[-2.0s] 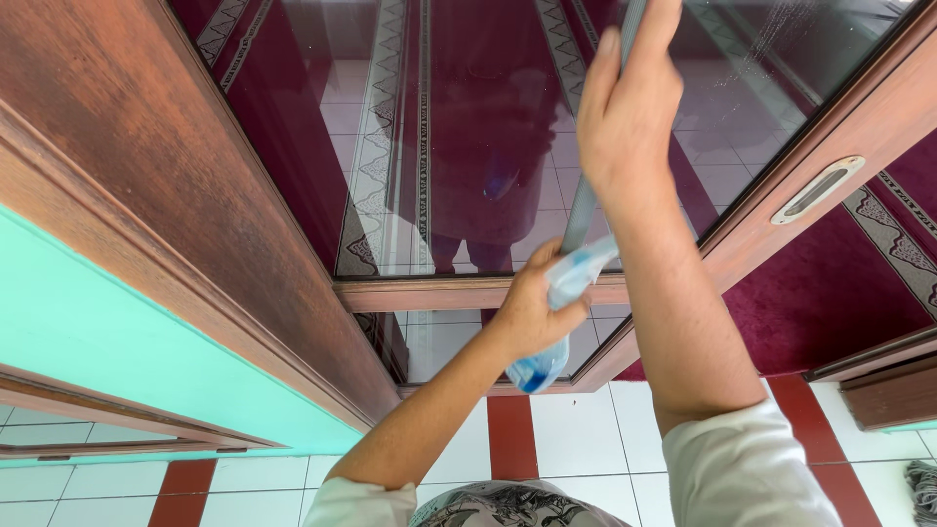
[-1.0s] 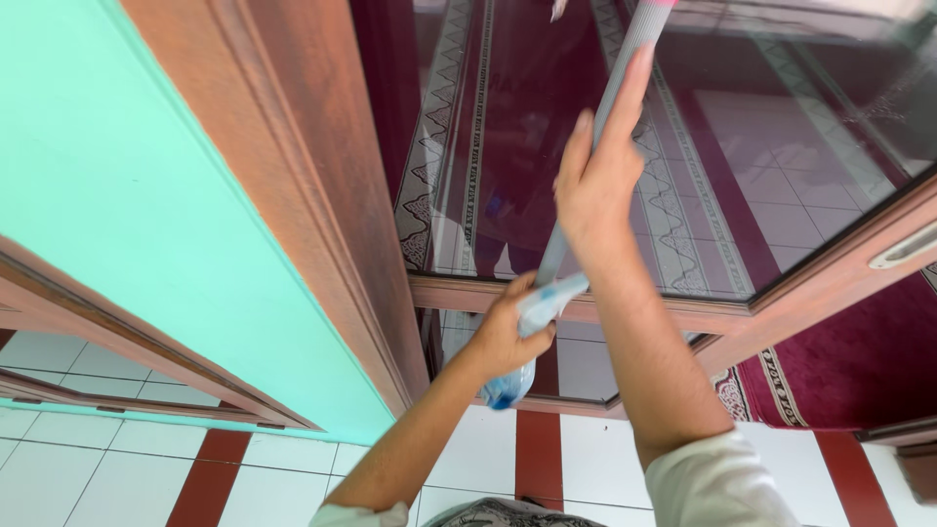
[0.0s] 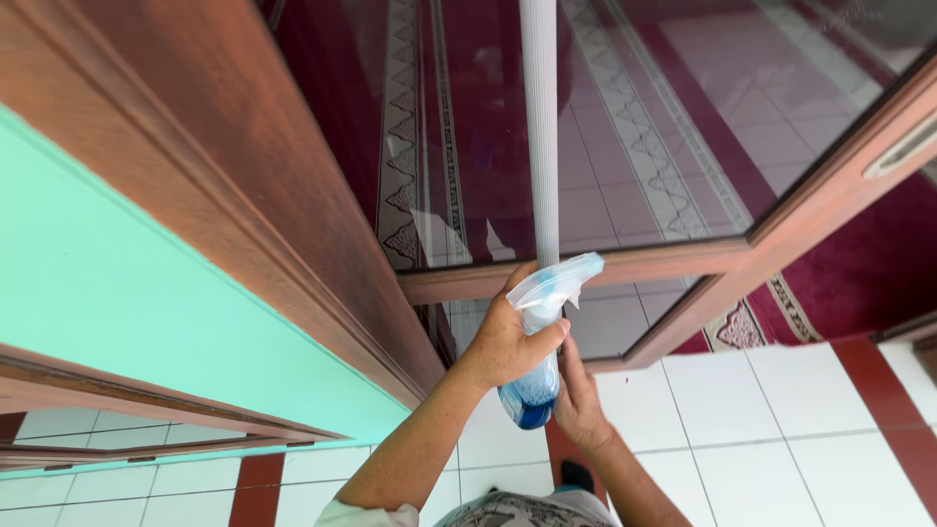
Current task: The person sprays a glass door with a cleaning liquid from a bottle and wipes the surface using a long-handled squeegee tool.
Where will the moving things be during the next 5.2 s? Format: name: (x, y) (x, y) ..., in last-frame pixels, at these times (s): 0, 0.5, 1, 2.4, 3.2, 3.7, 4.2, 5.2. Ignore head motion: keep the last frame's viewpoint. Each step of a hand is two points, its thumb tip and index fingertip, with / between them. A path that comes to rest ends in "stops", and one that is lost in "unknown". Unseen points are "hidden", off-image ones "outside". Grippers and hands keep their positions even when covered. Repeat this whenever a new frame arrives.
pink squeegee with gray handle: (543, 132) (536, 113) (576, 159) (603, 135) (516, 153) (523, 262) (558, 182) (677, 164)
spray bottle of blue cleaner: (539, 344) (529, 271) (565, 316) (523, 444) (508, 456) (487, 464) (517, 449) (519, 452)
left hand: (561, 325)/(564, 273) (557, 261)/(555, 203) (589, 310)/(598, 279) (541, 440)/(546, 403) (524, 454)/(532, 420) (504, 460)/(510, 426) (533, 445)/(543, 411) (535, 451)/(545, 416)
right hand: (556, 367)/(565, 324) (548, 343)/(570, 306) (568, 381)/(584, 354) (573, 324)/(598, 286) (515, 329)/(531, 294) (535, 414)/(547, 385) (547, 310)/(571, 278) (627, 295)/(672, 250)

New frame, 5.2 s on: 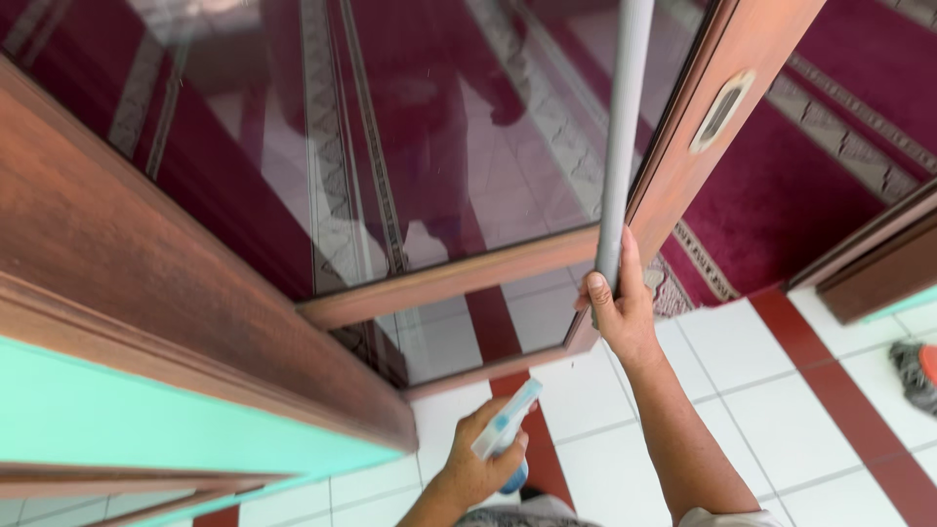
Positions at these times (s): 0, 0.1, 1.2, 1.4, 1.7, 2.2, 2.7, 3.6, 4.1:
pink squeegee with gray handle: (621, 139) (604, 121) outside outside (588, 101) outside outside outside (487, 59)
spray bottle of blue cleaner: (507, 439) (505, 440) (486, 425) (484, 422) (476, 421) (487, 414) (489, 414) (488, 413) (489, 423)
left hand: (522, 436)/(528, 401) (521, 440)/(527, 405) (499, 434)/(499, 391) (501, 428)/(496, 393) (495, 430)/(489, 397) (504, 422)/(497, 389) (504, 426)/(503, 390) (503, 423)/(505, 384) (505, 424)/(508, 384)
right hand: (591, 271)/(628, 222) (582, 246)/(619, 186) outside outside (567, 171)/(602, 120) outside (526, 47)/outside outside (485, 133)/(493, 61)

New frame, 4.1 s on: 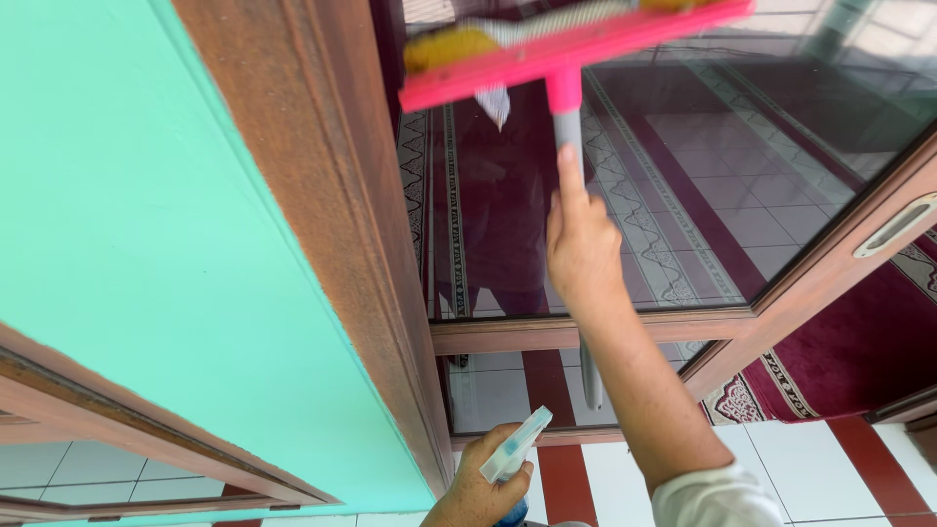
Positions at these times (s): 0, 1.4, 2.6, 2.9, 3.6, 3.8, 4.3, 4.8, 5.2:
pink squeegee with gray handle: (568, 139) (663, 189) (633, 304) (648, 277) (662, 224) (608, 327) (644, 204) (595, 223) (560, 301)
spray bottle of blue cleaner: (511, 465) (521, 475) (522, 309) (515, 260) (514, 364) (512, 425) (505, 446) stops
left hand: (527, 470)/(535, 431) (536, 482)/(545, 440) (537, 295)/(529, 263) (547, 226)/(526, 197) (540, 373)/(522, 329) (533, 432)/(526, 383) (526, 458)/(526, 410) (522, 460)/(523, 410) (520, 465)/(520, 418)
right hand: (555, 196)/(574, 141) (632, 228)/(675, 187) (613, 340)/(639, 311) (625, 320)/(657, 291) (628, 270)/(666, 243) (593, 351)/(615, 322) (625, 236)/(661, 201) (573, 268)/(599, 232) (546, 329)/(565, 297)

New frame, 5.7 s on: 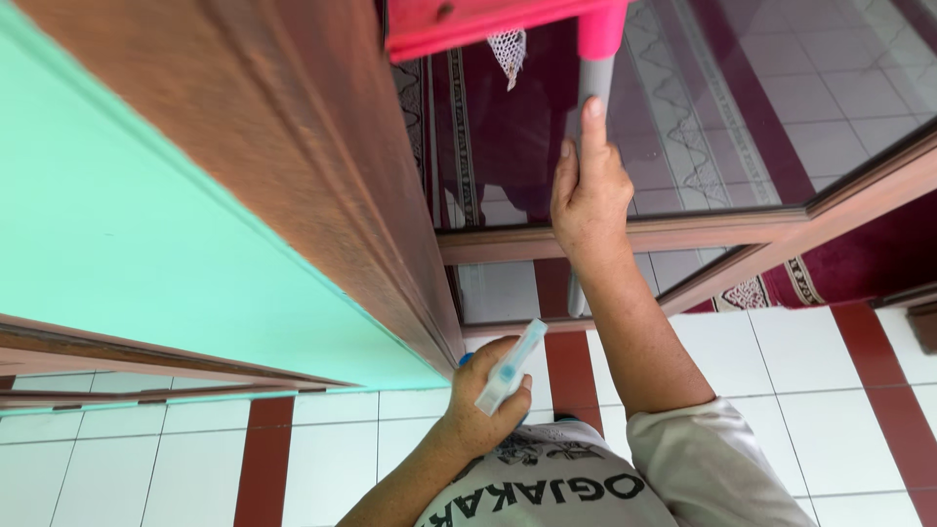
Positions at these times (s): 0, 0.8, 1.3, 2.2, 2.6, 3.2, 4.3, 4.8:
pink squeegee with gray handle: (594, 88) (663, 117) (625, 259) (653, 238) (695, 178) (655, 209) (697, 99) (626, 151)
spray bottle of blue cleaner: (505, 373) (514, 375) (514, 370) (519, 370) (531, 373) (531, 373) (534, 376) (536, 380)
left hand: (526, 384)/(522, 344) (533, 377)/(535, 337) (531, 375)/(535, 337) (536, 372)/(541, 330) (549, 377)/(552, 335) (548, 379)/(552, 338) (550, 384)/(550, 346) (560, 394)/(560, 350)
right hand: (568, 156)/(599, 114) (628, 177)/(667, 135) (612, 287)/(633, 259) (632, 265)/(660, 240) (665, 218)/(705, 184) (628, 244)/(661, 216) (648, 152)/(702, 113) (590, 201)/(626, 165)

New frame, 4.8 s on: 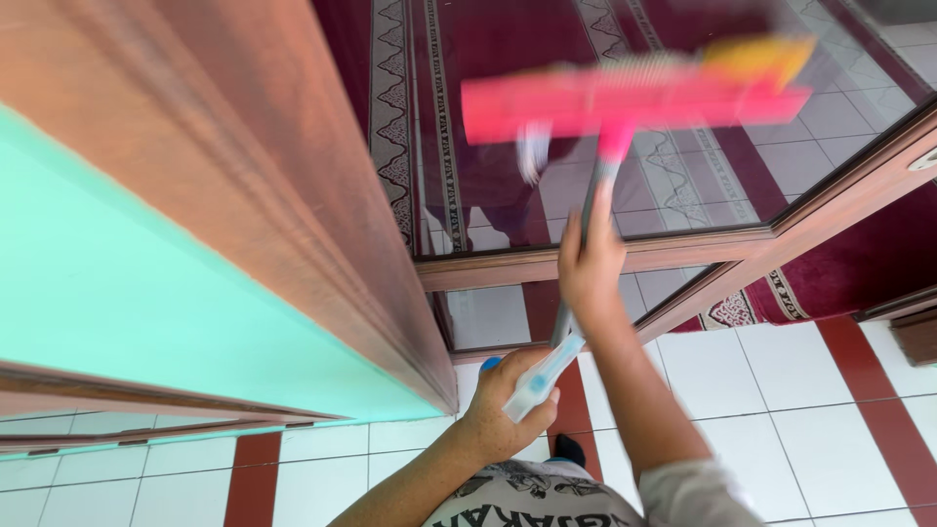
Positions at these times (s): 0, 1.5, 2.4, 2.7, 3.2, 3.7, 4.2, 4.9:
pink squeegee with gray handle: (606, 173) outside outside (686, 85) outside (632, 125) (647, 107) (621, 223)
spray bottle of blue cleaner: (530, 384) (481, 387) (505, 354) (514, 353) (519, 356) (519, 371) (529, 398) (602, 395)
left hand: (552, 396)/(551, 354) (493, 404)/(506, 365) (520, 375)/(520, 341) (532, 373)/(525, 340) (537, 374)/(529, 341) (531, 387)/(536, 349) (545, 401)/(542, 362) (625, 389)/(608, 354)
right hand: (575, 218)/(606, 185) outside outside (640, 139)/(707, 85) outside (594, 176)/(645, 125) outside (615, 267)/(616, 231)

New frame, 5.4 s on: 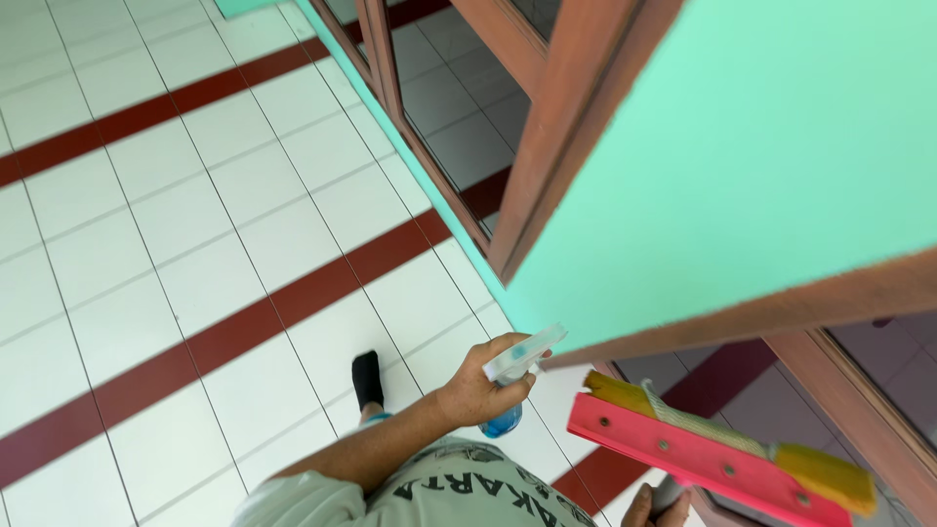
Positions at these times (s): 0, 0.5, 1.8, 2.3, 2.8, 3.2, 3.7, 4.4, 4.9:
pink squeegee with gray handle: (681, 476) (703, 501) outside (886, 361) (778, 511) outside (787, 185) outside (674, 83)
spray bottle of blue cleaner: (512, 378) (568, 354) outside (573, 10) (788, 97) (670, 35) (418, 184) (428, 219) (428, 225)
left hand: (526, 381)/(543, 349) (588, 353)/(602, 315) outside outside (935, 53)/outside (738, 7)/outside (434, 197)/(464, 168) (434, 233)/(465, 211) (432, 238)/(463, 216)
right hand: (651, 484)/(698, 475) (663, 518)/(698, 497) (790, 392)/outside (730, 291)/(831, 391) (699, 419)/outside (684, 483)/outside outside (709, 48)/outside (615, 129)/(662, 90)

